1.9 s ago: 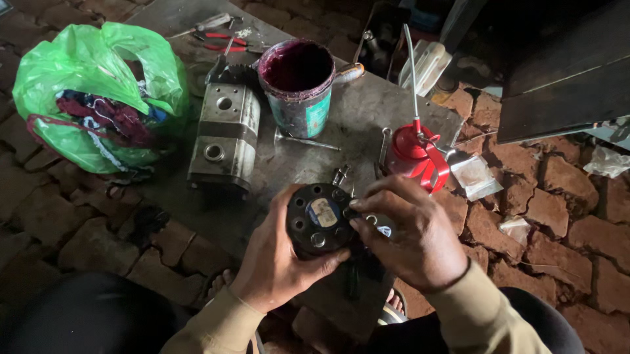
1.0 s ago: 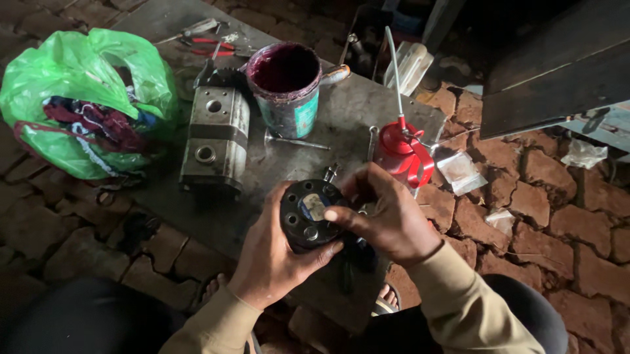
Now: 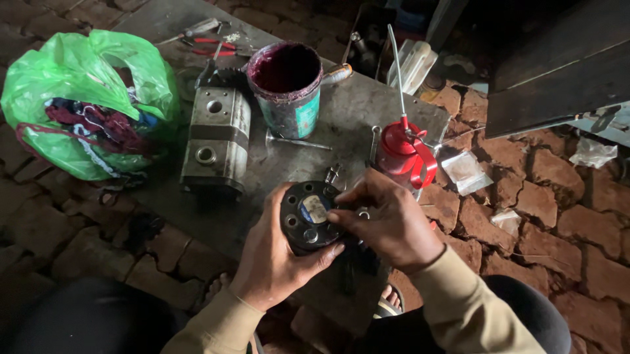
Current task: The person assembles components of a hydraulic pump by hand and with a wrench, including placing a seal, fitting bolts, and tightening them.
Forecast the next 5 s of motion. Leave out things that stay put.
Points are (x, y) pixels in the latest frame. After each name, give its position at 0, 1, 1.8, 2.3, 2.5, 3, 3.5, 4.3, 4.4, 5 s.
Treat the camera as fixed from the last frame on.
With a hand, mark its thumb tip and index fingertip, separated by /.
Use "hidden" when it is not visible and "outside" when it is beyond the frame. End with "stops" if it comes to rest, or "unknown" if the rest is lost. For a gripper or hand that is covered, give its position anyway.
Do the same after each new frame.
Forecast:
right hand: (333, 218)/(343, 202) (336, 219)/(343, 201) (334, 218)/(342, 201) (346, 217)/(337, 205) (330, 214)/(343, 202) (336, 220)/(339, 198) (347, 220)/(341, 209) (343, 214)/(347, 203) (337, 213)/(348, 206) (338, 219)/(338, 205)

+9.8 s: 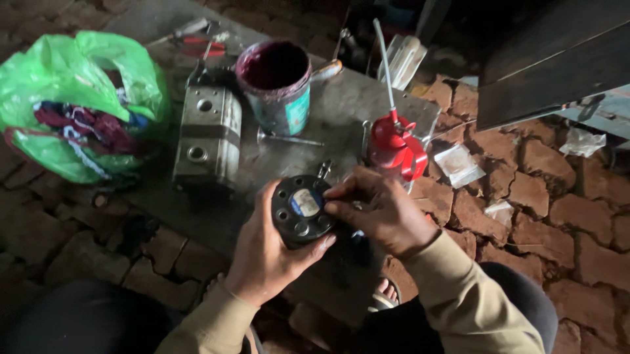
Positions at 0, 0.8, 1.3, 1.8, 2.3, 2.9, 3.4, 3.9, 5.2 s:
steel hex bolt: hidden (344, 196) (340, 187) (333, 175) (279, 223) (285, 219) (281, 216) (282, 222) (283, 223)
left hand: (333, 239)/(287, 176) (335, 243)/(291, 181) (335, 238)/(283, 173) (336, 241)/(271, 178) (323, 235)/(267, 181) (321, 231)/(270, 180) (329, 238)/(266, 181) (326, 237)/(267, 182) (327, 238)/(271, 181)
right hand: (330, 211)/(330, 197) (357, 176)/(358, 166) (332, 196)/(326, 183) (339, 185)/(340, 162) (295, 233)/(287, 213) (282, 233)/(296, 210) (293, 237)/(293, 207) (288, 237)/(287, 211) (278, 240)/(288, 207)

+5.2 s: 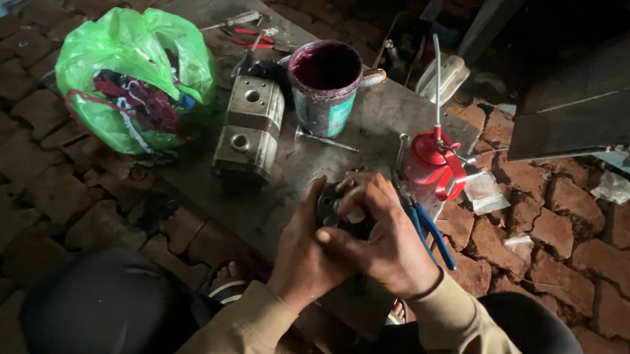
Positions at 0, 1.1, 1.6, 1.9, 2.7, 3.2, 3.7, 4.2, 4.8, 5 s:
left hand: (362, 243)/(318, 178) (356, 231)/(331, 180) (363, 248)/(319, 178) (360, 245)/(317, 178) (366, 249)/(319, 181) (363, 241)/(322, 181) (363, 243)/(323, 181) (362, 239)/(322, 180) (363, 243)/(322, 181) (366, 242)/(324, 180)
right hand: (321, 237)/(334, 206) (317, 232)/(337, 205) (329, 239)/(329, 212) (326, 238)/(335, 208) (332, 238)/(334, 215) (323, 234)/(335, 217) (324, 237)/(331, 209) (327, 237)/(333, 219) stops

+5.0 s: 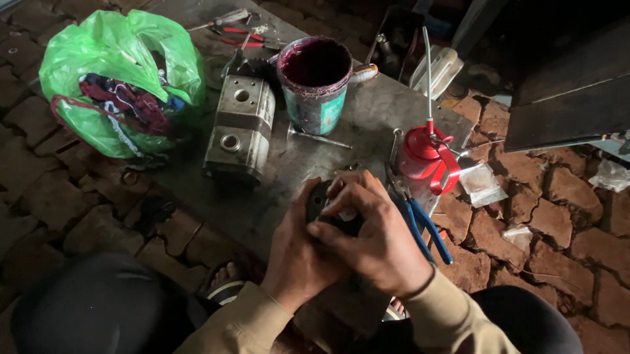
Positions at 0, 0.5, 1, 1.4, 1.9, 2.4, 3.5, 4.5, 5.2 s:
black round hydraulic pump unit with blue and white label: (336, 212) (335, 213) (346, 212) (344, 223) (339, 223) (339, 213) (325, 212) (338, 216) (345, 212)
steel hex bolt: hidden hidden (354, 171) (354, 171) (352, 170) (350, 173) (316, 190) (313, 204) hidden
left hand: (358, 241)/(313, 180) (359, 242)/(313, 178) (340, 230)/(305, 196) (324, 236)/(313, 226) (325, 237)/(305, 221) (328, 234)/(313, 212) (327, 236)/(307, 199) (322, 213)/(312, 202) (314, 204)/(320, 189)
right hand: (313, 233)/(324, 214) (337, 214)/(347, 195) (405, 175)/(408, 169) (366, 175)/(373, 155) (342, 180)/(356, 161) (344, 179)/(360, 161) (326, 206)/(328, 185) (397, 155)/(390, 138) (349, 182)/(347, 171)

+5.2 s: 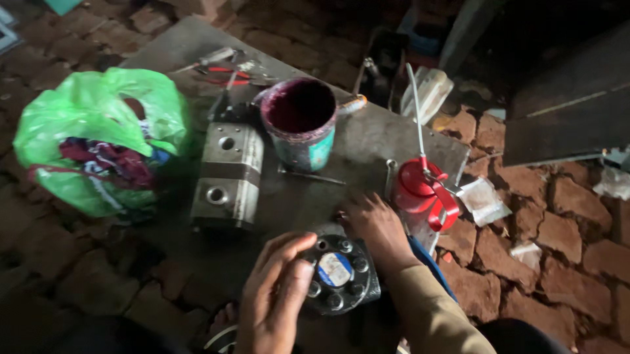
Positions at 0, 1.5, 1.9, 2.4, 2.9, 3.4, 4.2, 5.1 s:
black round hydraulic pump unit with blue and white label: (336, 273) (316, 284) (321, 288) (325, 284) (325, 288) (325, 283) (328, 284) (334, 281)
steel hex bolt: (343, 215) (321, 246) (325, 245) (324, 243) (327, 246) (328, 244) (322, 238) (328, 239)
left hand: (302, 268)/(308, 248) (309, 270)/(299, 241) (318, 268)/(305, 255) (311, 272)/(311, 256) (310, 274)/(312, 264) (308, 270)/(310, 260) (307, 270)/(313, 251) (306, 265)/(315, 258)
right hand: (343, 224)/(339, 212) (322, 256)/(323, 222) (331, 263)/(325, 237) (322, 252)/(329, 236) (330, 257)/(322, 240) (335, 254)/(331, 240) (320, 251)/(321, 238) (331, 252)/(327, 232)

